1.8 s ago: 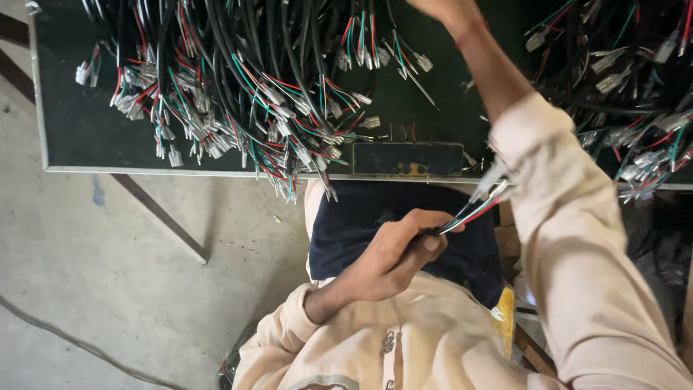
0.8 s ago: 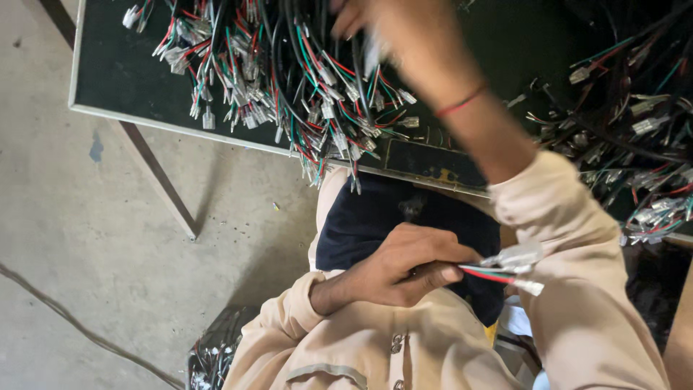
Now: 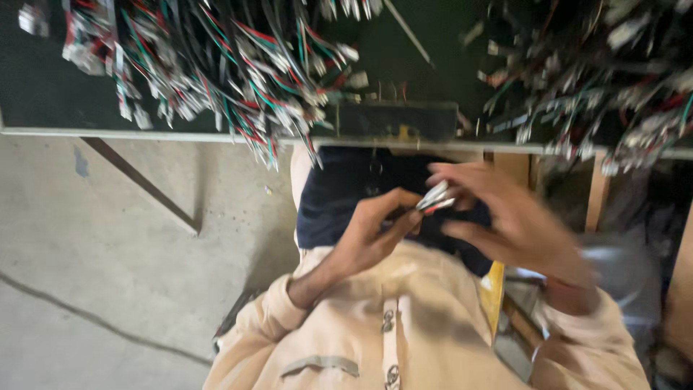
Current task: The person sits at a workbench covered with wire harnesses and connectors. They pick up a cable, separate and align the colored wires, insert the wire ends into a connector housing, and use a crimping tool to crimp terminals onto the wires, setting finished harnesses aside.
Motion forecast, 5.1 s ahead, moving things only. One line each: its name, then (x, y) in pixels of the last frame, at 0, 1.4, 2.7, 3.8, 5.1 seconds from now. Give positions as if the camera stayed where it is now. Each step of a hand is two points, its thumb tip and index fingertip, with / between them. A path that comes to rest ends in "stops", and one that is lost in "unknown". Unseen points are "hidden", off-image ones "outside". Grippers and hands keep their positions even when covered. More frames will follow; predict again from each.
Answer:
black cable harness with colored wires and key switch: (424, 208) (401, 205) (411, 184) (401, 189) (403, 195)
left hand: (419, 215)/(422, 210) (397, 192)/(410, 179) (405, 194)/(395, 167) (388, 165)/(398, 164) (396, 169)/(393, 166)
right hand: (444, 225)/(444, 168) (424, 175)/(415, 173) (433, 164)/(425, 167) (418, 151)/(415, 150) (416, 146)/(415, 146)

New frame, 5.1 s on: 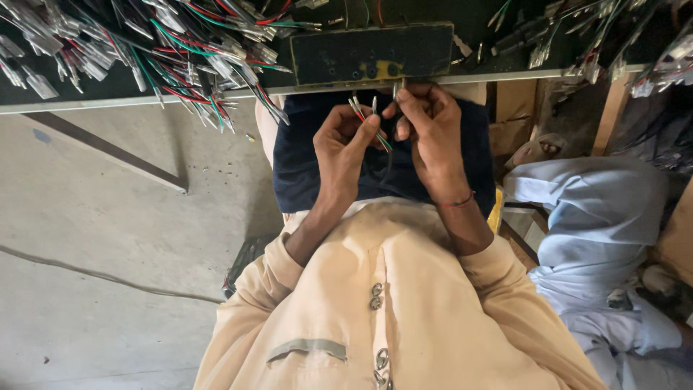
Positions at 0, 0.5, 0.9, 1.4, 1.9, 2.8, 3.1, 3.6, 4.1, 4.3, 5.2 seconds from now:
left hand: (376, 118)/(372, 113) (378, 123)/(374, 121) (379, 111)/(376, 113) (380, 94)/(376, 100) (364, 104)/(373, 101) (375, 105)/(389, 104) (382, 92)/(394, 100) (378, 95)/(390, 100) (377, 84)/(386, 92) (368, 89)/(370, 90) (375, 120)/(373, 118)
right hand: (398, 88)/(397, 86) (399, 95)/(397, 92) (396, 78)/(397, 82) (396, 79)/(393, 85) (397, 81)/(392, 88) (395, 73)/(392, 87) (394, 73)/(392, 85) (394, 76)/(392, 85) (384, 92)/(380, 102) (377, 95)/(372, 99) (378, 94)/(371, 94)

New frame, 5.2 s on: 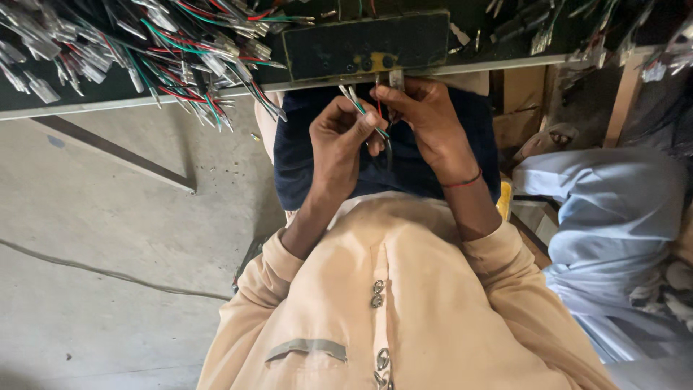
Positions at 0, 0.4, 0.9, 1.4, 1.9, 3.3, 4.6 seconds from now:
black cable harness with colored wires and key switch: (387, 139) (381, 141) (374, 135) (373, 137) (372, 138) (365, 138) (371, 143)
left hand: (374, 112)/(373, 109) (363, 110)/(339, 92) (360, 104)/(356, 110) (364, 97)/(359, 110) (363, 97)/(359, 102) (336, 95)/(311, 82) (348, 101)/(355, 100)
right hand: (376, 85)/(370, 86) (373, 85)/(364, 83) (371, 86)/(367, 86) (368, 85)/(365, 84) (368, 84)/(364, 88) (355, 94)/(353, 89) (356, 88)/(355, 80)

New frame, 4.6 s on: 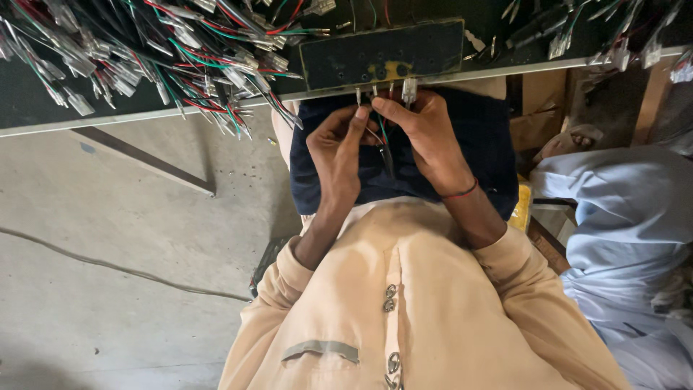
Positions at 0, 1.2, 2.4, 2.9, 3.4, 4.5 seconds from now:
left hand: (363, 106)/(370, 104) (360, 109)/(366, 114) (375, 108)/(378, 113) (372, 103)/(374, 107) (363, 104)/(367, 108) (364, 82)/(369, 88)
right hand: (371, 94)/(370, 86) (370, 98)/(370, 91) (370, 90)/(367, 90) (376, 89)/(367, 88) (375, 86)/(366, 87) (373, 141)/(348, 128)

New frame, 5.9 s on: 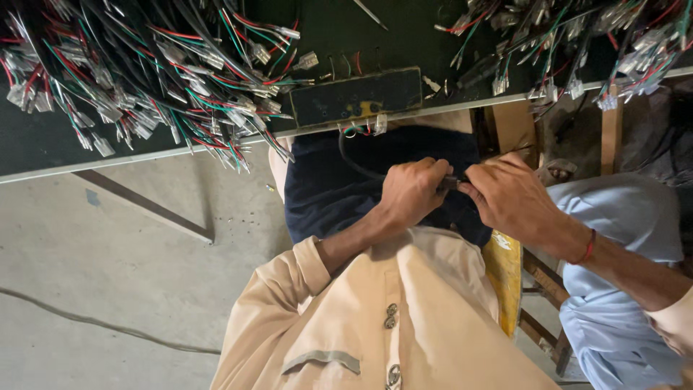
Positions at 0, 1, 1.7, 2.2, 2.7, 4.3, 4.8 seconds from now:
black cable harness with colored wires and key switch: (374, 175) (366, 162) (358, 162) (370, 170) (370, 170) hidden hidden
black-headed keys on a ring: (463, 181) (456, 161) (468, 166) (480, 170) (473, 144) hidden hidden
left hand: (446, 192)/(446, 175) (443, 170)/(430, 166) (444, 155)/(424, 160) (443, 167)/(438, 150) (442, 162)/(425, 159) (293, 111)/(282, 92) (385, 91)/(441, 60)
right hand: (464, 192)/(478, 189) (459, 171)/(464, 158) (561, 121)/(563, 106) (461, 161)/(476, 150) (466, 161)/(479, 157) unknown

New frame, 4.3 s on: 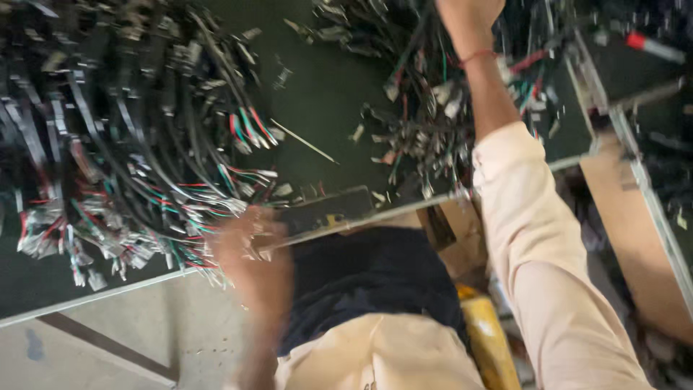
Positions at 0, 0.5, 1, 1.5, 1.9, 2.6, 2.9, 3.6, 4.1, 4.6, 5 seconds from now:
black cable harness with colored wires: hidden hidden (372, 247) (352, 239) (355, 253) (343, 272) (350, 271) (344, 276) (341, 274) (344, 269) (347, 260)
left hand: (275, 231)/(266, 218) (345, 210)/(377, 188) (374, 259)/(368, 239) (336, 244)/(342, 242) (346, 250)/(349, 234) (337, 257)/(339, 251) (345, 262)/(346, 245) (339, 263)/(337, 258) (333, 253)/(335, 253) (335, 247)/(334, 257) (340, 242)/(338, 257)

